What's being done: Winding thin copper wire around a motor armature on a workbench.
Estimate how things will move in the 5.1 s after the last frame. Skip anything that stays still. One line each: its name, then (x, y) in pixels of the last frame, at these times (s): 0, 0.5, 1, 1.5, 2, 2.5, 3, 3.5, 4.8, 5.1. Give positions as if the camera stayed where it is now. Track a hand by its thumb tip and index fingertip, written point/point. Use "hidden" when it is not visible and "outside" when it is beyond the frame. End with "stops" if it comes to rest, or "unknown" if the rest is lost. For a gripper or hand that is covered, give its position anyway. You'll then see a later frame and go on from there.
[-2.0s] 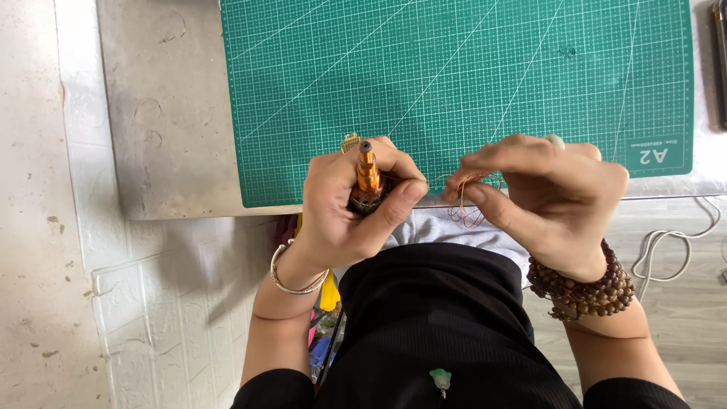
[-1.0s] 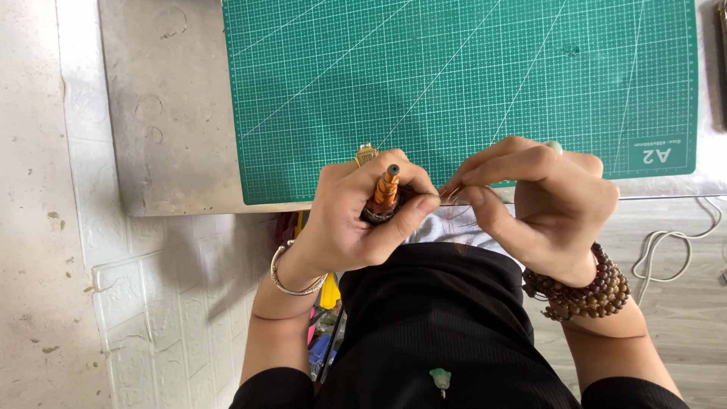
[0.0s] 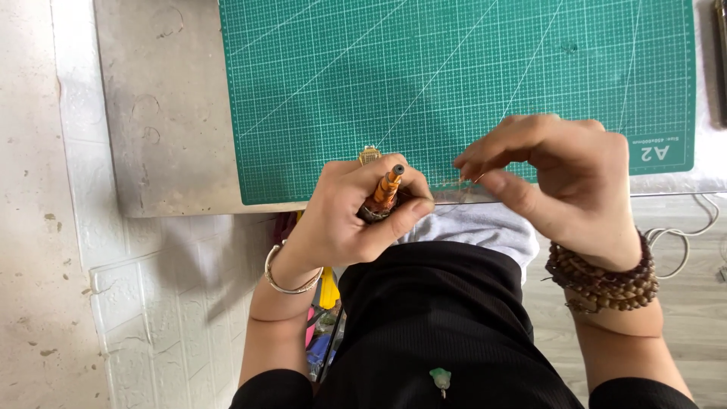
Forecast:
motor armature with orange shaft: (378, 204) (386, 200) (391, 214) (373, 189) (362, 185) (359, 179) (372, 190) (391, 203) (379, 193) (385, 192)
thin copper wire: (460, 189) (450, 160) (425, 127) (469, 72) (453, 100) (455, 103) (424, 181) (438, 170) (424, 177) (428, 177)
left hand: (428, 201)/(421, 206) (431, 193)/(420, 189) (430, 200)/(427, 197) (408, 171)/(410, 176) (399, 165)/(401, 173) (397, 165)/(395, 176) (417, 178)/(413, 189) (392, 207)/(426, 195) (397, 206)/(431, 157) (410, 204)/(416, 148)
right hand: (479, 171)/(474, 165) (464, 137)/(492, 171) (470, 125)/(480, 168) (460, 129)/(455, 156) (468, 137)/(459, 151) (500, 128)/(489, 137) (429, 173)/(426, 179) (445, 159)/(443, 167) (433, 175)/(433, 170) (438, 177)/(432, 171)

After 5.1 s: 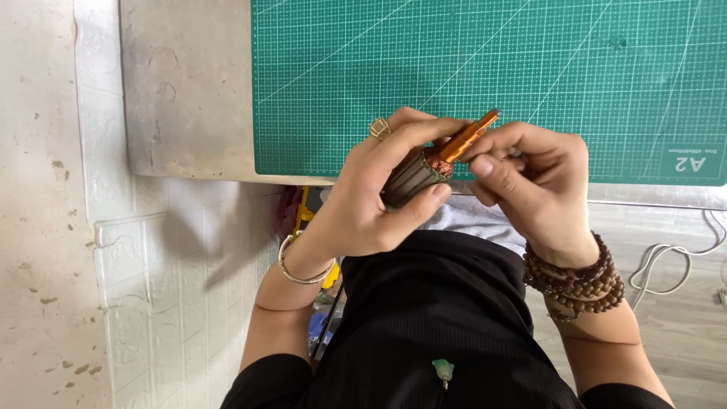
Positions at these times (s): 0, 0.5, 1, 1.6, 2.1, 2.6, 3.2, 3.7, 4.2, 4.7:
motor armature with orange shaft: (420, 173) (425, 175) (435, 192) (390, 171) (402, 172) (417, 168) (423, 165) (421, 173) (428, 191) (410, 184)
thin copper wire: (463, 162) hidden hidden hidden hidden (459, 164) (444, 238) (462, 178) (466, 179) (470, 179)
left hand: (446, 188)/(460, 129) (458, 173)/(446, 149) (457, 191)/(444, 167) (424, 163)/(418, 146) (433, 168)/(428, 142) (445, 183)/(448, 135) (448, 180)/(443, 135) (466, 188)/(433, 140) (477, 205)/(446, 156) (454, 202)/(432, 154)
right hand: (475, 163)/(468, 157) (453, 163)/(465, 166) (473, 150)/(470, 153) (461, 136)/(452, 100) (446, 160)/(448, 160) (468, 158)/(470, 159) (479, 167)/(471, 166) (476, 175)/(471, 174) (489, 186)/(493, 179) (491, 158)/(502, 173)

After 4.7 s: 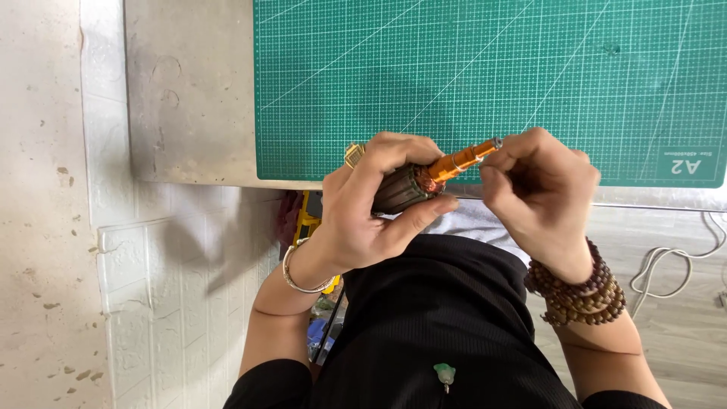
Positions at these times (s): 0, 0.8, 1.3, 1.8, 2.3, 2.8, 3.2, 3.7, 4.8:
motor armature with orange shaft: (409, 186) (389, 183) (378, 122) (406, 130) (423, 131) (424, 109) (429, 93) (430, 84) (439, 78)
thin copper wire: (468, 182) (470, 168) (480, 145) (439, 121) (480, 135) (521, 148) (517, 141) (511, 146) hidden
left hand: (452, 203)/(429, 157) (428, 196)/(409, 153) (391, 133)/(393, 104) (409, 119)/(426, 96) (419, 111)/(444, 81) (404, 80)/(426, 57) (406, 69)/(432, 38) (407, 56)/(438, 34) (440, 69)/(454, 17)
right hand: (488, 162)/(498, 175) (507, 103)/(504, 105) (538, 94)/(532, 73) (452, 138)/(447, 126) (455, 138)/(445, 129) (451, 141)/(435, 131) (450, 143)/(436, 123) (455, 141)/(436, 129) (447, 142)/(448, 133)

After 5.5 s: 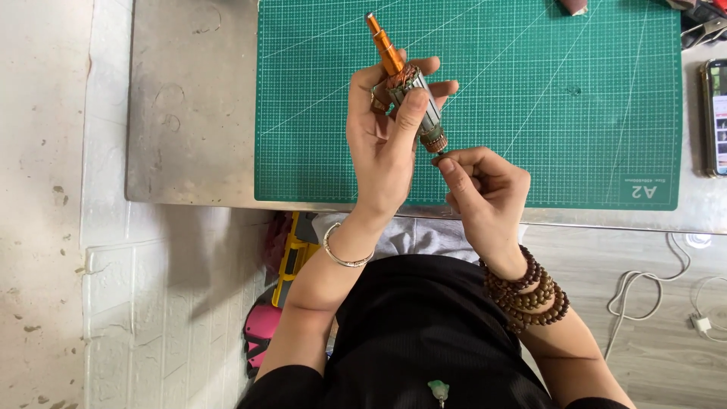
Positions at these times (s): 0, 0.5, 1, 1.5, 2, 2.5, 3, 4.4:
motor armature with orange shaft: (415, 102) (417, 106) (420, 104) (417, 147) (419, 179) (386, 147) (369, 159) (317, 158)
thin copper wire: hidden hidden hidden hidden (449, 163) (456, 148) (491, 157) hidden
left hand: (420, 96)/(406, 64) (426, 101)/(408, 75) (438, 103)/(426, 80) (375, 125)/(421, 127) (439, 187)/(435, 196) (400, 152)/(393, 172) (374, 164)/(373, 182) (322, 154)/(327, 171)
right hand: (446, 160)/(442, 170) (451, 153)/(448, 139) (468, 138)/(454, 146) (475, 151)/(462, 153) (459, 168)/(452, 176) (477, 161)/(473, 147) (531, 136)/(522, 126) (587, 162)/(606, 114)

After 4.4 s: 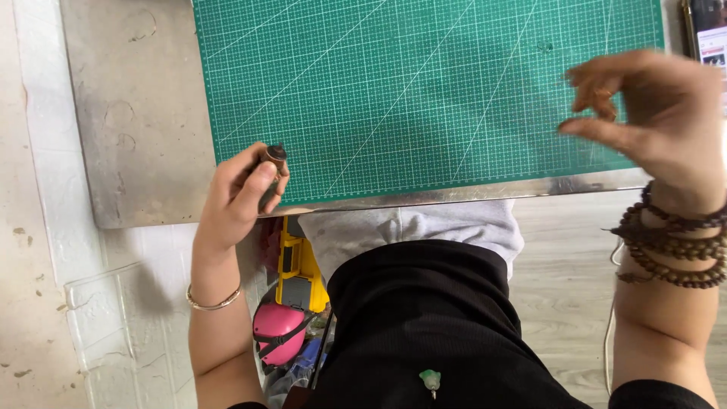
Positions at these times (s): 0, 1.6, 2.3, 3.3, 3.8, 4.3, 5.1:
motor armature with orange shaft: (270, 168) (227, 149) (312, 164) (368, 182) (374, 185) (374, 182) (376, 191)
thin copper wire: hidden hidden hidden hidden (401, 113) (405, 130) (414, 142)
left hand: (274, 164)/(285, 180) (243, 145)/(245, 163) (335, 164)/(328, 169) (365, 192)/(390, 138) (363, 201)/(389, 129) (377, 193)/(395, 142) (375, 190)/(407, 176)

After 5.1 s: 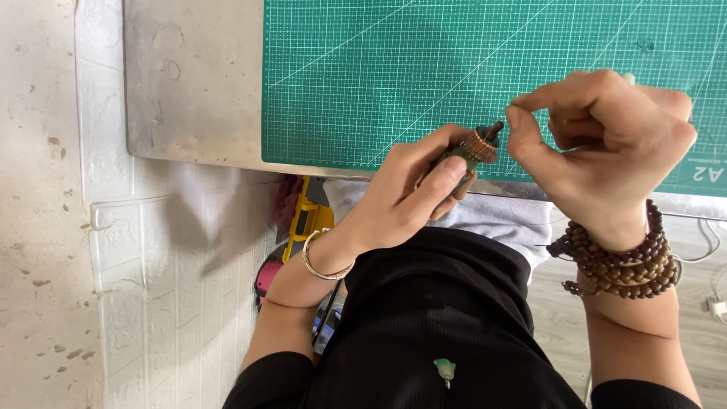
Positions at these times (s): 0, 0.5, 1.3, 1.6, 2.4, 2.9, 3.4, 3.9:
motor armature with orange shaft: (457, 166) (446, 176) (447, 187) (445, 186) (438, 175) (438, 169) stops
thin copper wire: (502, 120) (503, 140) (513, 151) (507, 157) (482, 164) (480, 165) hidden hidden
left hand: (462, 164)/(491, 157) (467, 177)/(476, 170) (473, 193)/(483, 165) (471, 186)/(477, 179) (463, 176)/(472, 178) (462, 167)/(469, 167) stops
right hand: (510, 92)/(530, 106) (518, 113)/(533, 125) (525, 127)/(542, 127) (518, 136)/(536, 144) (480, 163)/(498, 154) (482, 165)/(494, 162) (496, 161)/(487, 162) (486, 158)/(475, 164)

